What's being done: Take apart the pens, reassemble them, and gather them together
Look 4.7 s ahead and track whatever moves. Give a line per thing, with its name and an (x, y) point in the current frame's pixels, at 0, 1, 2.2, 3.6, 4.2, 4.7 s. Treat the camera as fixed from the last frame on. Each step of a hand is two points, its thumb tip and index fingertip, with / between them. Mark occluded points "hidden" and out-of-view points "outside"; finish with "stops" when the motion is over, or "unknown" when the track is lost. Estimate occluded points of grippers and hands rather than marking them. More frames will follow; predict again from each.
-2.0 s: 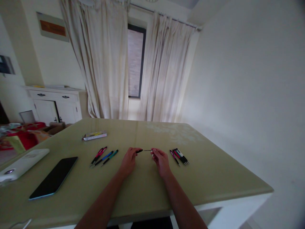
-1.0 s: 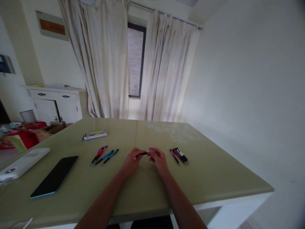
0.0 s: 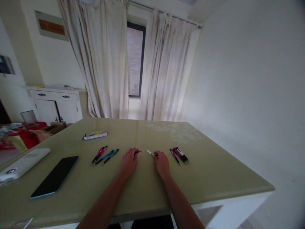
left hand: (136, 154)/(139, 152) (136, 153)/(140, 152) (142, 156)/(143, 155) (141, 152)/(141, 152) (145, 157)/(144, 156) (144, 156)/(144, 156)
right hand: (155, 156)/(153, 154) (155, 154)/(151, 151) (151, 153)/(148, 152) (150, 152)/(150, 151) (152, 149)/(152, 157) (149, 151)/(150, 157)

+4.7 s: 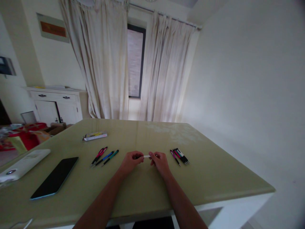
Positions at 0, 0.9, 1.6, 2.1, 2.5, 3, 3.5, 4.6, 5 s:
white pen barrel: (148, 156) (148, 155) (149, 153) (148, 154) (149, 154) (149, 153) (155, 151) (167, 153) (168, 153)
black pen grip section: (138, 157) (139, 155) (143, 153) (142, 154) (143, 155) (143, 153) (150, 156) (162, 158) (163, 157)
left hand: (144, 157)/(144, 157) (143, 153)/(143, 153) (142, 153)/(140, 150) (142, 152)/(141, 152) (142, 152)/(141, 154) (142, 151)/(142, 155) (149, 159)/(149, 159) (147, 156)/(148, 159) (147, 156)/(148, 159)
right hand: (150, 152)/(150, 158) (151, 151)/(150, 159) (153, 148)/(151, 156) (152, 149)/(150, 157) (152, 149)/(151, 157) (153, 149)/(152, 156) (158, 147)/(155, 147) (171, 146)/(172, 144) (173, 146)/(172, 146)

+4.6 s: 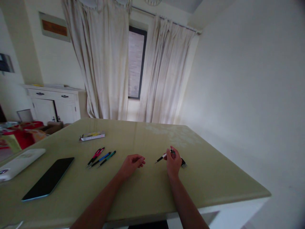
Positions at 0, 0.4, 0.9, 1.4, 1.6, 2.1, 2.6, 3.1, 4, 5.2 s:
white pen barrel: (164, 155) (165, 156) (181, 152) (181, 152) (180, 157) stops
green pen barrel: (111, 155) (111, 155) (111, 155) (111, 155) (114, 157) (142, 154) (145, 152) stops
black pen grip section: (103, 162) (103, 162) (103, 162) (117, 159) (122, 158) (135, 156) stops
left hand: (144, 158)/(145, 161) (144, 158)/(145, 161) (136, 150)/(137, 152) (109, 160)/(109, 156) (110, 161)/(112, 160) (138, 154)/(140, 154) (139, 155)/(140, 153) (138, 154)/(139, 157) (139, 154)/(138, 160) (137, 156)/(141, 156)
right hand: (168, 148)/(170, 146) (170, 148)/(169, 148) (184, 144)/(181, 146) (179, 149)/(179, 151) (179, 145)/(178, 147) (145, 147)/(145, 154) (147, 147)/(144, 152) stops

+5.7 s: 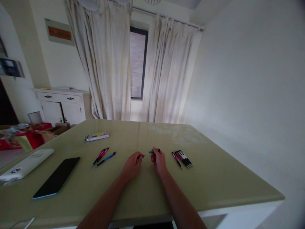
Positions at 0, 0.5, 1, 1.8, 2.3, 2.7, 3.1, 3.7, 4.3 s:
green pen barrel: (152, 151) (155, 148) (159, 153) (158, 154) stops
black pen grip section: (139, 157) (135, 157) (137, 158) (137, 158) (137, 159) (136, 159) (135, 158) (132, 160) hidden
thin ink refill: (143, 155) (139, 153) (143, 154) (146, 154) (153, 150) (152, 154) (149, 156) (135, 155) (133, 151)
left hand: (142, 156)/(144, 158) (138, 154)/(140, 156) (142, 156)/(143, 157) (143, 156)/(142, 160) (143, 155)/(144, 159) (139, 160)/(137, 162) (139, 156)/(138, 159) (134, 159)/(132, 162) (135, 155)/(137, 152)
right hand: (153, 147)/(152, 151) (155, 149)/(156, 149) (159, 154)/(158, 154) (150, 150)/(150, 153) (160, 144)/(159, 150) (159, 144)/(158, 151) (154, 146)/(155, 152) (151, 147)/(151, 148) (145, 153)/(145, 157)

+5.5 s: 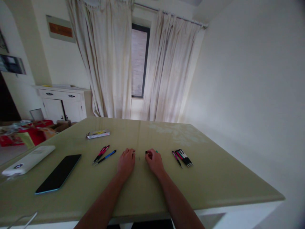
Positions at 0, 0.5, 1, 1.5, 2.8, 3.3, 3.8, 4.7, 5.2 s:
thin ink refill: (133, 154) (134, 152) (134, 156) (134, 156) (134, 156) (134, 156) (133, 156) (132, 156) (143, 149)
left hand: (135, 153)/(136, 153) (134, 152)/(133, 154) (129, 150)/(127, 157) (130, 150)/(127, 157) (134, 177)/(146, 169) (132, 162)/(144, 154) (135, 154)/(143, 145) (127, 157)/(128, 159) (144, 149)/(144, 150)
right hand: (146, 154)/(146, 154) (154, 147)/(154, 150) (163, 147)/(164, 154) (163, 148)/(161, 155) unknown

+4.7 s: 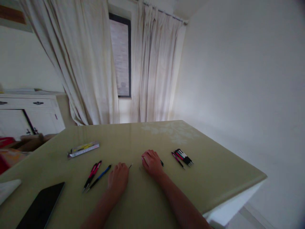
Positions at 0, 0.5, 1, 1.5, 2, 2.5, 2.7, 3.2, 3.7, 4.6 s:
black pen grip section: (145, 166) (145, 166) (145, 166) (145, 166) hidden hidden hidden (143, 166) (128, 158) (135, 166)
thin ink refill: (130, 167) (142, 158) (147, 158) (139, 161) (138, 165) (137, 166) (139, 165) (148, 154) (144, 161) (142, 164)
left hand: (124, 171)/(126, 172) (143, 158)/(143, 159) (138, 166)/(139, 168) (138, 164)/(138, 163) (139, 165)/(140, 164) (140, 165)/(140, 164) (140, 164)/(137, 159) (145, 167)/(147, 166) (131, 158)/(128, 159) (142, 165)/(140, 165)
right hand: (143, 158)/(142, 158) (144, 157)/(143, 162) (149, 153)/(146, 156) (145, 156)/(145, 157) (143, 161)/(143, 162) (142, 163)/(142, 164) (141, 164)/(140, 166) (149, 155)/(148, 156) (144, 161)/(143, 162) (142, 165)/(145, 158)

